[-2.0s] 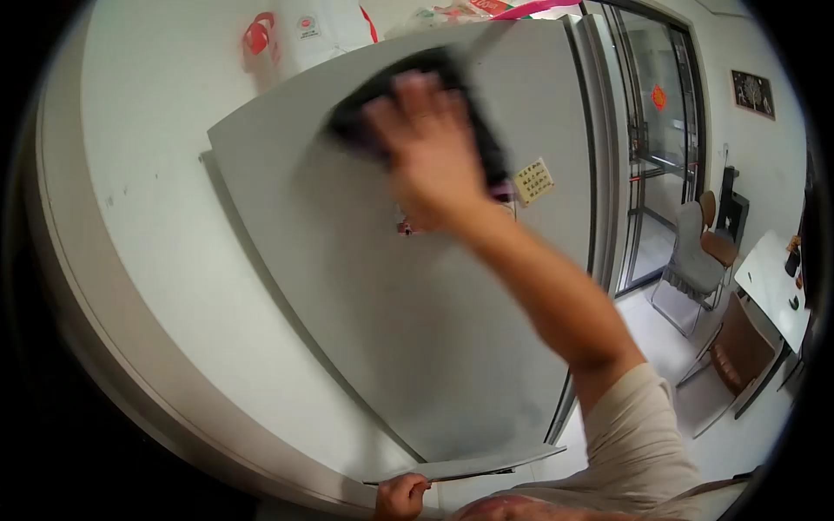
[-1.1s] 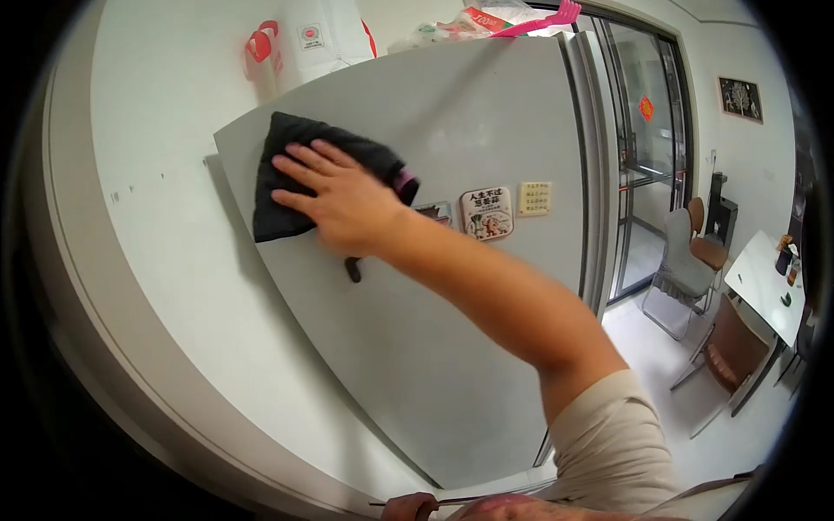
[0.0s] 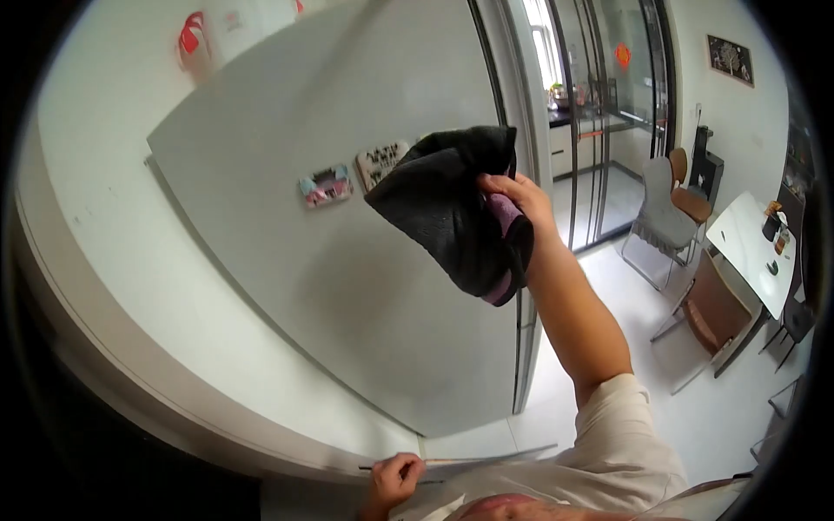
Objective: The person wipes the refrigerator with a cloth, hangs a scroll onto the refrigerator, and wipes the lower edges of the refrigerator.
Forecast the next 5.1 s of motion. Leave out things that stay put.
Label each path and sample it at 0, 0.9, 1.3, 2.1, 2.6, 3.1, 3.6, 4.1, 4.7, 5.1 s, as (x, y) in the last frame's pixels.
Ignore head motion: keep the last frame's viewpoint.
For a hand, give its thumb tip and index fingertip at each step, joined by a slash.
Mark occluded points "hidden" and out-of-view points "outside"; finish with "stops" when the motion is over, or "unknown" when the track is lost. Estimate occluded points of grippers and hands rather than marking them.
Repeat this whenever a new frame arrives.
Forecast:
dark gray and purple cloth: (456, 206) (410, 419) (433, 422) (562, 250) (406, 55) (428, 63) (321, 71) (227, 241) (337, 362) (293, 264)
white calligraphy scroll: (469, 461) (473, 440) (500, 435) (479, 463) (447, 457) (407, 458) (388, 450) (385, 447) (361, 469) (370, 468)
left hand: (421, 461)/(416, 459) (396, 433)/(407, 404) (423, 447)/(427, 413) (425, 456)/(425, 431) (382, 482)/(390, 476) (375, 477)/(378, 464) (370, 481)/(374, 468) (371, 493)/(375, 476) (349, 515)/(352, 495) (355, 509)/(361, 491)
right hand: (483, 179)/(476, 176) (446, 434)/(419, 385) (466, 402)/(463, 402) (552, 286)/(551, 250) (346, 76)/(365, 30) (360, 60)/(400, 47) (265, 89)/(278, 48) (233, 258)/(205, 247) (332, 368)/(319, 364) (305, 289)/(273, 277)

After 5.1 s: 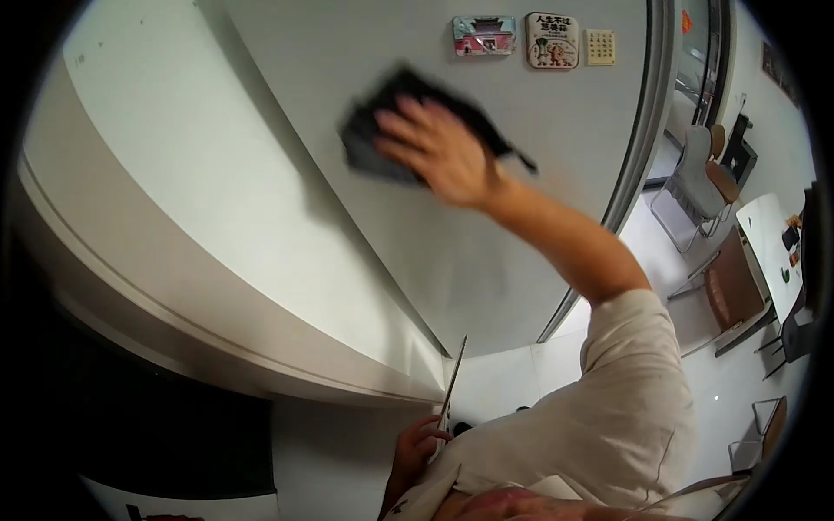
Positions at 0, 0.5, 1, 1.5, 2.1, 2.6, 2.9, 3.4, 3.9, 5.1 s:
dark gray and purple cloth: (414, 128) (445, 116) (461, 165) (532, 152) (552, 215) (473, 253) (574, 181) (516, 258) (566, 236) (569, 161)
white calligraphy scroll: (452, 388) (474, 392) (497, 380) (499, 376) (539, 377) (504, 381) (523, 361) (541, 370) (546, 360) (523, 360)
left hand: (437, 440)/(439, 417) (451, 438)/(451, 413) (463, 430)/(462, 408) (469, 421)/(469, 403) (521, 412)/(522, 389) (482, 416)/(474, 412) (490, 362)/(486, 357) (481, 416)/(480, 414) (498, 410)/(496, 407) (501, 418)/(499, 416)
right hand: (423, 162)/(385, 142) (462, 141)/(418, 120) (465, 190)/(429, 161) (524, 188)/(513, 162) (555, 235)/(537, 212) (470, 277)/(452, 260) (566, 197)/(566, 170) (515, 264)/(498, 253) (545, 247)/(549, 230) (538, 191)/(540, 171)

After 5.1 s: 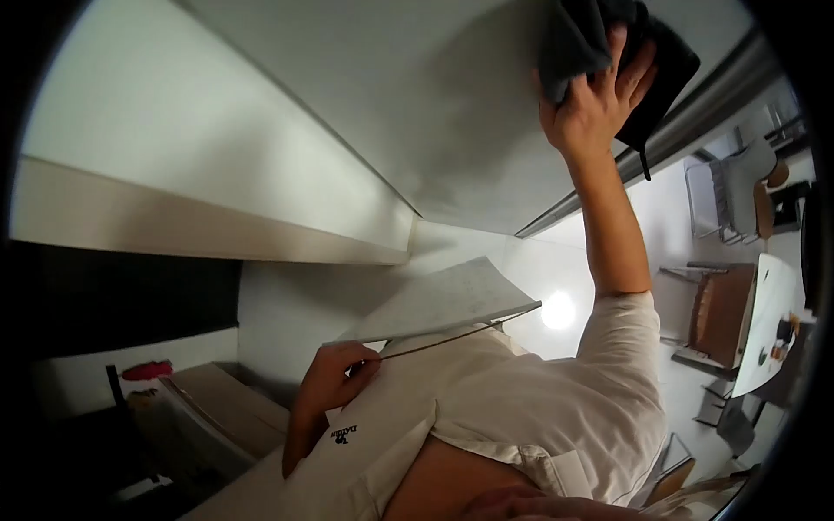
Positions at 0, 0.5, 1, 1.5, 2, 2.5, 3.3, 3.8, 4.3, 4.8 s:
dark gray and purple cloth: (612, 63) (432, 139) (408, 158) (319, 45) (441, 179) (476, 172) (537, 182) (555, 305) (563, 371) (562, 402)
white calligraphy scroll: (437, 302) (380, 315) (336, 329) (343, 306) (334, 297) (367, 302) (430, 338) (479, 143) (462, 178) (465, 219)
left hand: (378, 365)/(378, 360) (358, 379)/(359, 374) (340, 368)/(340, 362) (325, 373)/(326, 369) (316, 375)/(317, 371) (334, 357)/(334, 353) (265, 344)/(264, 339) unknown
right hand: (543, 83)/(554, 52) (431, 148)/(415, 139) (394, 161)/(387, 154) (315, 75)/(276, 64) (435, 177)/(425, 173) (484, 178)/(474, 170) (543, 194)/(530, 182) (564, 302)/(565, 298) (569, 370)/(571, 366) (567, 403)/(570, 397)

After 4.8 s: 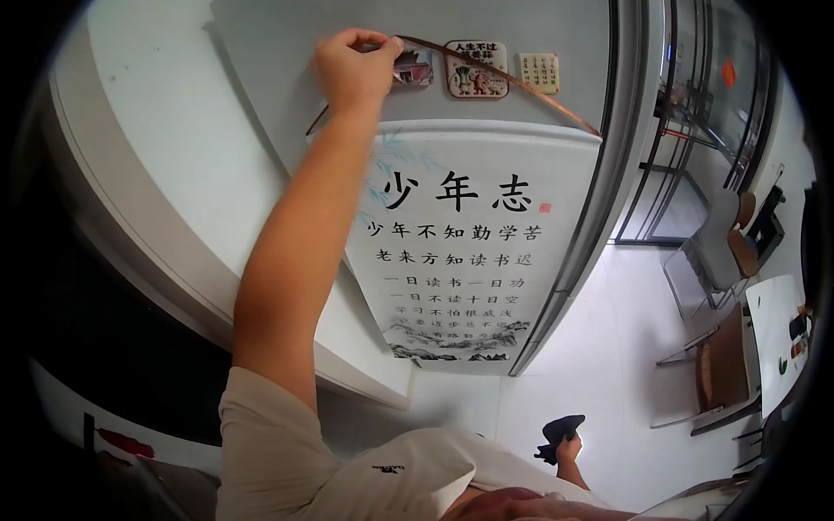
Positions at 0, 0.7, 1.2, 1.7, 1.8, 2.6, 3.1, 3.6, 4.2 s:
dark gray and purple cloth: (560, 436) (580, 441) (553, 427) (562, 373) (558, 375) (515, 341) (468, 364) (448, 363) (415, 353)
white calligraphy scroll: (453, 255) (468, 268) (450, 261) (463, 270) (462, 280) (436, 294) (402, 306) (360, 332) hidden
left hand: (393, 44)/(383, 44) (424, 45)/(386, 26) (416, 364)/(414, 365) (442, 356)/(446, 353) (436, 358)/(440, 354) (401, 364)/(408, 357) (393, 374)/(396, 356) (397, 380)/(397, 365) (390, 381)/(391, 363)
right hand: (565, 435)/(567, 431) (584, 440)/(585, 438) (567, 426)/(565, 422) (553, 388)/(557, 377) (546, 384)/(551, 373) (504, 348)/(500, 341) (470, 366)/(457, 363) (446, 367)/(437, 361) (419, 358)/(409, 352)

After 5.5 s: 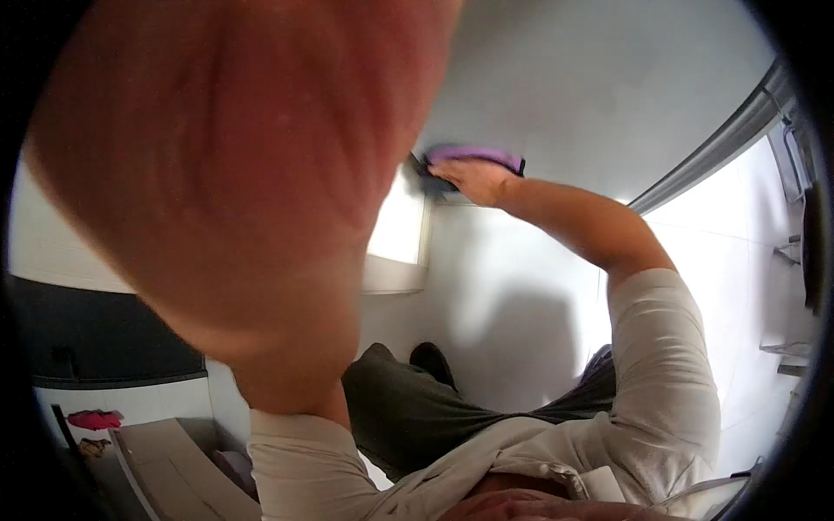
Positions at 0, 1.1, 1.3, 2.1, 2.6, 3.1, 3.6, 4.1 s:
dark gray and purple cloth: (464, 169) (674, 75) (614, 98) (601, 172) (655, 76) (629, 117) (621, 130) (605, 138)
left hand: (82, 108)/outside outside outside/(472, 1) (481, 220)/(488, 223) (489, 204)/(482, 203) (504, 241)/(497, 218) (509, 257)/(504, 224) (507, 255)/(511, 224)
right hand: (456, 179)/(439, 167) (662, 56)/(653, 24) (620, 120)/(604, 94) (608, 173)/(585, 160) (652, 100)/(639, 71) (635, 140)/(622, 120) (624, 153)/(609, 129) (610, 163)/(596, 143)

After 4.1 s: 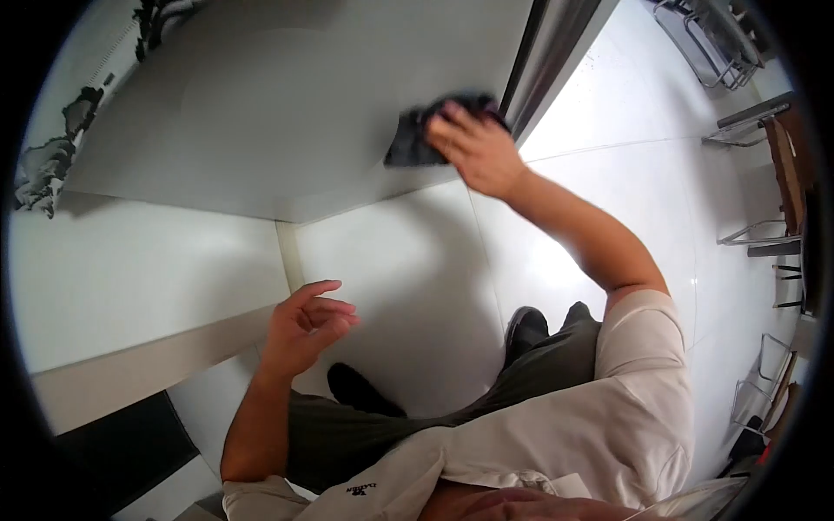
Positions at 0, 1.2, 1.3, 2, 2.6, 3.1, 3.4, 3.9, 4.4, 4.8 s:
dark gray and purple cloth: (440, 130) outside (491, 11) (445, 77) (461, 63) (523, 8) (463, 163) (283, 171) (379, 188) (327, 209)
left hand: (341, 323)/(339, 287) (334, 306)/(323, 273) (296, 281)/(269, 245) (202, 100)/(133, 8) (154, 197)/(54, 139) (333, 324)/(307, 276) (346, 356)/(335, 315) (315, 386)/(306, 347) (308, 405)/(300, 372) (316, 408)/(308, 373)
right hand: (454, 156)/(430, 140) (488, 4)/outside (486, 43)/outside (441, 115)/(422, 51) (442, 108)/(433, 46) (487, 48)/outside (461, 177)/(440, 165) (301, 186)/(267, 186) (377, 194)/(357, 190) (331, 220)/(314, 213)

